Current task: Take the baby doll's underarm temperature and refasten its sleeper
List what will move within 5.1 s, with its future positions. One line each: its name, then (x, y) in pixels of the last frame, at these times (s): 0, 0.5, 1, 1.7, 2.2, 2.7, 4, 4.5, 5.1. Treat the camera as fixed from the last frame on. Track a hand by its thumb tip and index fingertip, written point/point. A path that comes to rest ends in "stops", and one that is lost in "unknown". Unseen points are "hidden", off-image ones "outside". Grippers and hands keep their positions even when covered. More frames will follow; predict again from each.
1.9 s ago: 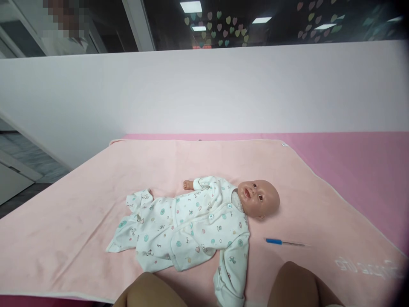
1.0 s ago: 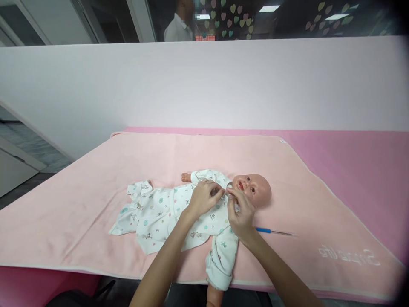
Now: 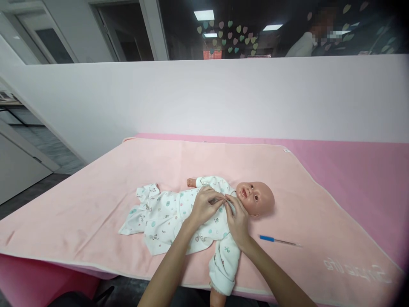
white patterned baby sleeper: (190, 217) (192, 220) (193, 218) (192, 219) (191, 218) (192, 218) (192, 222) (194, 225) (194, 221)
left hand: (225, 199)/(227, 201) (221, 207)/(223, 207) (209, 217)/(212, 212) (208, 220)/(211, 217) (209, 220)/(212, 217) (211, 220)/(213, 218) (200, 228)/(202, 226) stops
right hand: (228, 204)/(225, 197) (227, 205)/(222, 203) (231, 212)/(224, 205) (218, 218)/(210, 216) (217, 222)/(210, 223) (220, 222)/(213, 217) (222, 222)/(217, 219) (206, 229)/(203, 225) (207, 223)/(208, 226)

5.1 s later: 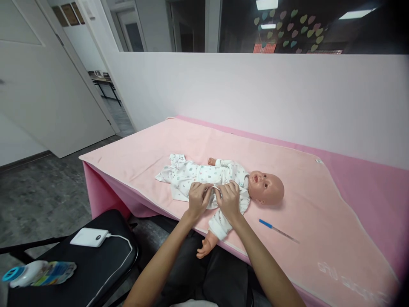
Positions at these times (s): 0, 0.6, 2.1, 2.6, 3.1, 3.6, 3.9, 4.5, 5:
thin blue-capped thermometer stick: (278, 230) (278, 230) (278, 230) (278, 230) (278, 230) (276, 230) (281, 217) (240, 169) hidden
left hand: (210, 188)/(212, 187) (212, 190)/(212, 190) (208, 190)/(211, 187) (211, 190)/(211, 191) (199, 179)/(201, 176) (233, 184)/(235, 182) (233, 186)/(235, 186) (228, 153)/(234, 152) (218, 162)/(225, 160)
right hand: (216, 188)/(216, 191) (218, 188)/(217, 188) (223, 192)/(219, 188) (219, 191)/(218, 190) (256, 213)/(252, 202) (291, 241)/(288, 238) (299, 233)/(297, 230) (249, 170)/(247, 165) (231, 162)/(233, 160)

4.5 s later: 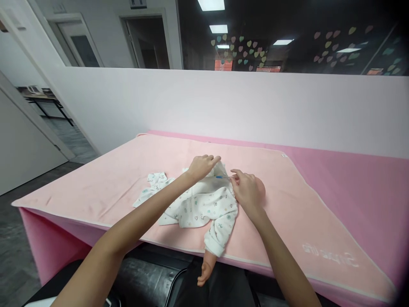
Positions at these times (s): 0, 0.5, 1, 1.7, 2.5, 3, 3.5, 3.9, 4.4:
left hand: (211, 164)/(216, 162) (203, 175)/(210, 171) (186, 187)/(198, 187) (212, 172)/(212, 170) (214, 174)/(209, 175) (213, 174)/(208, 177) (213, 174)/(208, 177) (214, 175)/(208, 177) (215, 170)/(216, 167)
right hand: (233, 177)/(230, 173) (216, 172)/(217, 169) (232, 184)/(227, 185) (259, 176)/(253, 174) (258, 177)/(253, 175) (263, 176)/(257, 176) (264, 176)/(260, 173) (260, 178)/(255, 176) (270, 176)/(265, 172)

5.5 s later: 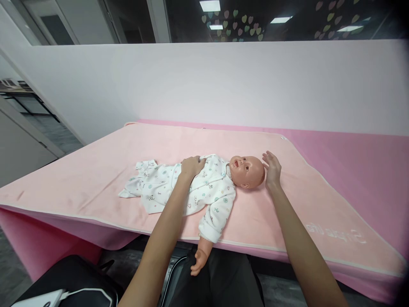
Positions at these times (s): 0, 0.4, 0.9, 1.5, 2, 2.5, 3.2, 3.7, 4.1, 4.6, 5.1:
thin blue-capped thermometer stick: hidden hidden hidden (227, 133) (221, 115) (239, 156) (252, 203) (255, 203) stops
left hand: (205, 159)/(201, 163) (227, 167)/(227, 165) (209, 151)/(210, 154) (210, 151)/(212, 154) (224, 174)/(230, 167) (219, 166)/(220, 157) (219, 169)/(221, 162) (218, 166)/(218, 161) (220, 171)/(221, 163) (219, 173)/(221, 166) (219, 175)/(223, 164)
right hand: (266, 156)/(263, 152) (258, 157)/(253, 158) (222, 166)/(218, 169) (249, 122)/(242, 131) (252, 109)/(241, 116) (267, 149)/(257, 153) (265, 196)/(267, 193) (221, 175)/(216, 174) (224, 172)/(220, 170) stops

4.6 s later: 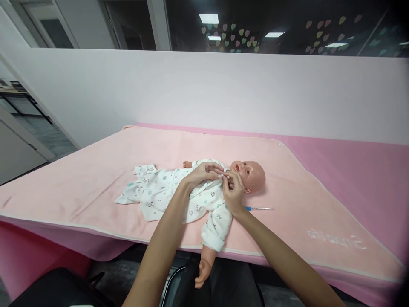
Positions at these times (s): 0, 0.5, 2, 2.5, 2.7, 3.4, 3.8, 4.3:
left hand: (222, 178)/(224, 171) (222, 180)/(225, 169) (219, 176)/(223, 166) (221, 180)/(225, 167) (218, 185)/(227, 170) (203, 186)/(207, 181) (201, 185)/(204, 180) (204, 189)/(207, 183)
right hand: (226, 178)/(222, 175) (226, 178)/(223, 174) (219, 179)/(218, 175) (224, 177)/(220, 173) (227, 177)/(220, 173) (222, 179)/(215, 175) (207, 185)/(204, 183) (210, 186)/(205, 183)

